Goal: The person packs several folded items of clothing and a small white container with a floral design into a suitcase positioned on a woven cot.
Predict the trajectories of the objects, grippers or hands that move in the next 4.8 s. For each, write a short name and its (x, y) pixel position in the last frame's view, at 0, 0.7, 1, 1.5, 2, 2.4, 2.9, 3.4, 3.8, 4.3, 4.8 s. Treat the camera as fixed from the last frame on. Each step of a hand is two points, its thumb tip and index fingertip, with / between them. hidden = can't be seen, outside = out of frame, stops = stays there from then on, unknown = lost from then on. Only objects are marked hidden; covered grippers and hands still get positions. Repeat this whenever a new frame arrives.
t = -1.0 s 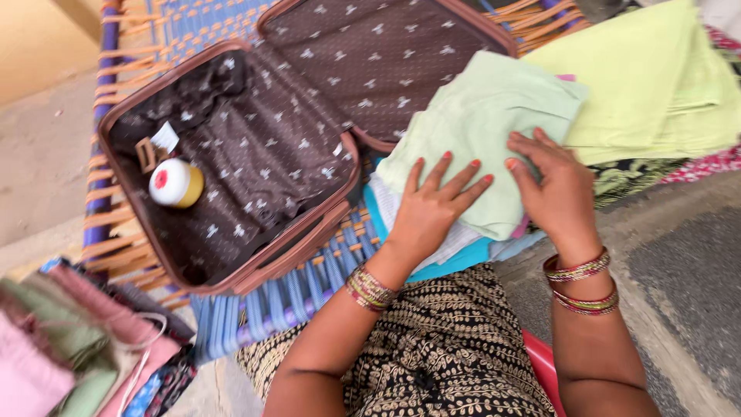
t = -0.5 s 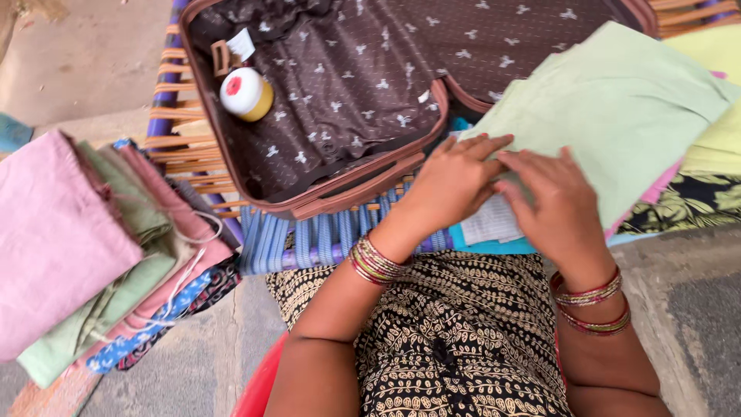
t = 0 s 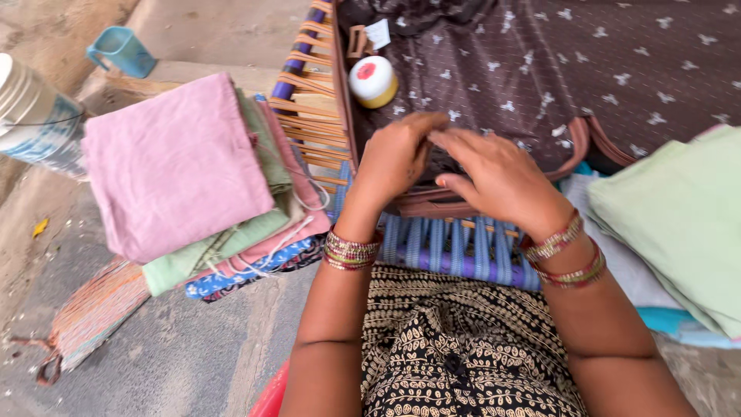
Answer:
white and yellow round container with red flower lid: (373, 81) (357, 89) (362, 52) (322, 54) (312, 54) (311, 50) (311, 50) (312, 48) stops
left hand: (426, 139)/(444, 115) (344, 67)/(345, 50) (332, 60)/(328, 49) (302, 55)/(312, 52) (288, 57)/(301, 57) (286, 51)/(297, 53) (285, 51)/(298, 54) (286, 47)/(298, 51) (290, 47)/(300, 49) stops
right hand: (440, 180)/(434, 132) (362, 113)/(350, 70) (366, 83)/(359, 42) (332, 77)/(309, 35) (353, 68)/(340, 22) (354, 83)/(337, 38) (359, 99)/(350, 56) (366, 107)/(357, 69) (368, 105)/(361, 72) (367, 106)/(364, 73) (363, 103)/(360, 68)

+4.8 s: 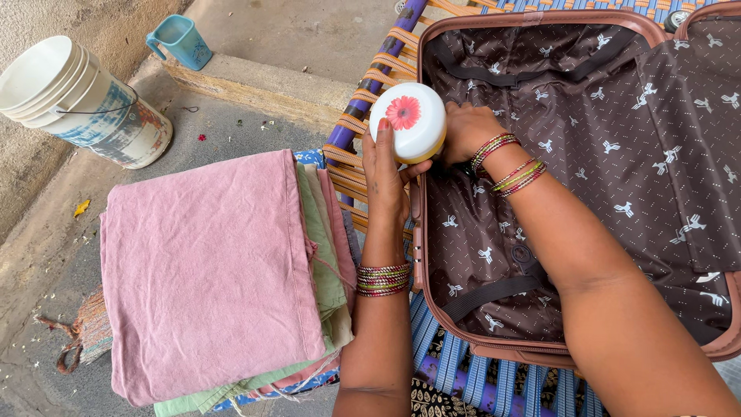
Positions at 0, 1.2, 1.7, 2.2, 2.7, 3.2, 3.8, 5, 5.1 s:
white and yellow round container with red flower lid: (409, 122) (412, 123) (416, 125) (423, 125) (455, 148) (604, 294) (619, 325) (621, 396) (626, 402)
bunch of brown and black hair clips with small white card: hidden (461, 160) (474, 153) (488, 145) (669, 265) outside outside outside outside
left hand: (382, 122)/(389, 111) (387, 123)/(391, 112) (391, 124)/(395, 113) (400, 126)/(403, 112) (435, 153)/(424, 128) (574, 308)/(548, 241) (610, 354)/(562, 260) (620, 376)/(616, 342) (624, 378)/(621, 348)
right hand: (447, 170)/(448, 123) (451, 156)/(450, 128) (457, 151)/(454, 139) (486, 152)/(483, 121) (561, 197)/(569, 172) (669, 318)/(710, 300) (681, 313)/(734, 307) (678, 400)/(683, 387) (671, 398)/(681, 377)

